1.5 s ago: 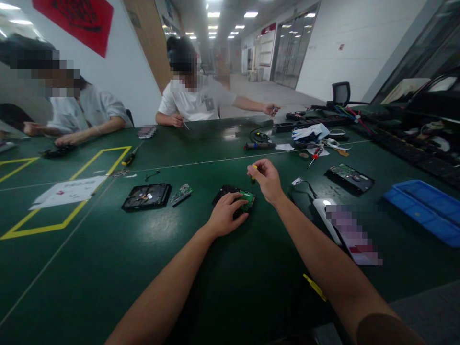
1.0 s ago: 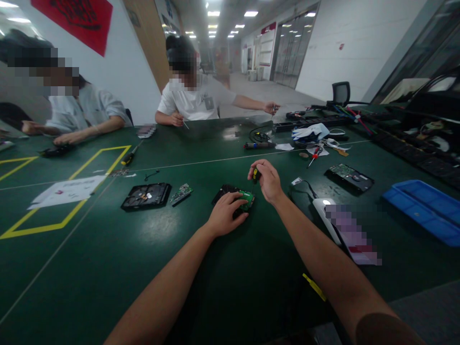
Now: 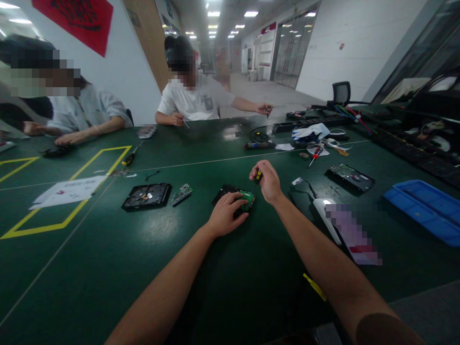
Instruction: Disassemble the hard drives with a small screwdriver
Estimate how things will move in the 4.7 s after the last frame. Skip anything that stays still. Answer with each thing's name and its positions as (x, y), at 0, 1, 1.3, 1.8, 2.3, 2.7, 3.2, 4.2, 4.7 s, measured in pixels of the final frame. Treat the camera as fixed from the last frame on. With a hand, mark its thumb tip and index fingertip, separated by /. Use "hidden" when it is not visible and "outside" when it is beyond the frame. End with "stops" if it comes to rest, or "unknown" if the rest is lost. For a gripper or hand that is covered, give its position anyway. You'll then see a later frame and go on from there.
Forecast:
right hand: (260, 163)/(257, 169) (248, 168)/(253, 169) (258, 162)/(256, 165) (259, 162)/(258, 168) (266, 160)/(256, 170) (253, 165)/(257, 168) (256, 165)/(251, 173) (257, 162)/(249, 165) (255, 164)/(254, 169)

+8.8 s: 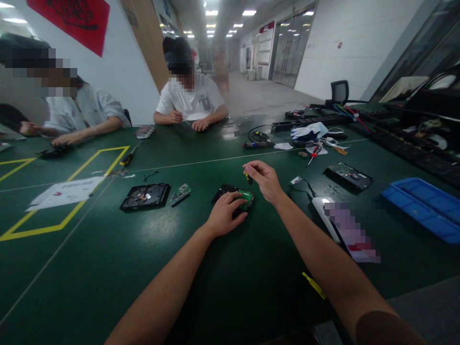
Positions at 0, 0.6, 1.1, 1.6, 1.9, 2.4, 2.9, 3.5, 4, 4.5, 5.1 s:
right hand: (248, 167)/(246, 168) (259, 163)/(252, 171) (247, 169)/(254, 169) (261, 161)/(252, 171) (254, 163)/(257, 166) (259, 161)/(250, 167) (249, 166)/(252, 167) (254, 162)/(248, 165) (255, 163)/(248, 164) (253, 166)/(253, 170) (246, 169)/(252, 167)

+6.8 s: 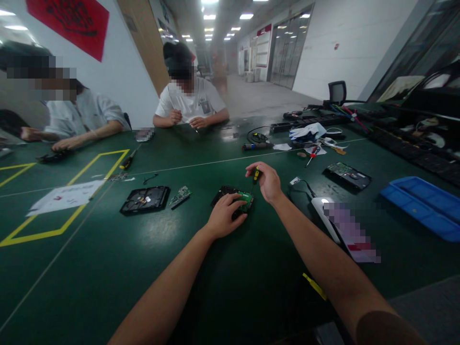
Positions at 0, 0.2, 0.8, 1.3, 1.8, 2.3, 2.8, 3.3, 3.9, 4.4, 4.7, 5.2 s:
right hand: (259, 163)/(250, 169) (252, 166)/(252, 167) (258, 163)/(252, 171) (252, 165)/(249, 168) (248, 168)/(252, 169) (257, 164)/(256, 167) (250, 166)/(248, 166) (254, 164)/(252, 170) (256, 162)/(248, 166) (249, 167)/(250, 168) (260, 161)/(254, 166) (255, 163)/(252, 168)

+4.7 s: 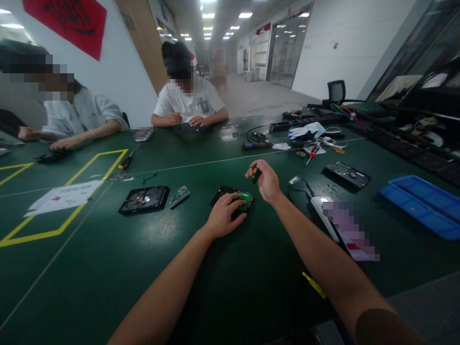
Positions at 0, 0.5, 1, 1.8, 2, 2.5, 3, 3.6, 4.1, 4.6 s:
right hand: (260, 161)/(253, 166) (254, 163)/(251, 168) (256, 163)/(252, 171) (253, 160)/(249, 171) (251, 160)/(250, 169) (248, 157)/(245, 169) (244, 156)/(251, 166) (246, 159)/(252, 168) (247, 174)/(255, 168) (251, 176)/(249, 171)

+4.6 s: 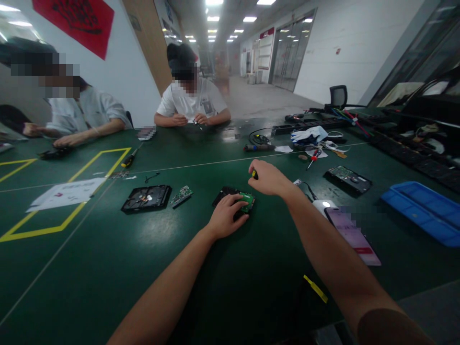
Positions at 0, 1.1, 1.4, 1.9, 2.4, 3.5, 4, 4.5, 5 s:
small black and yellow screwdriver: (254, 177) (254, 183) (255, 184) (254, 187) (255, 188) (254, 187) (255, 183) (254, 188) (255, 189)

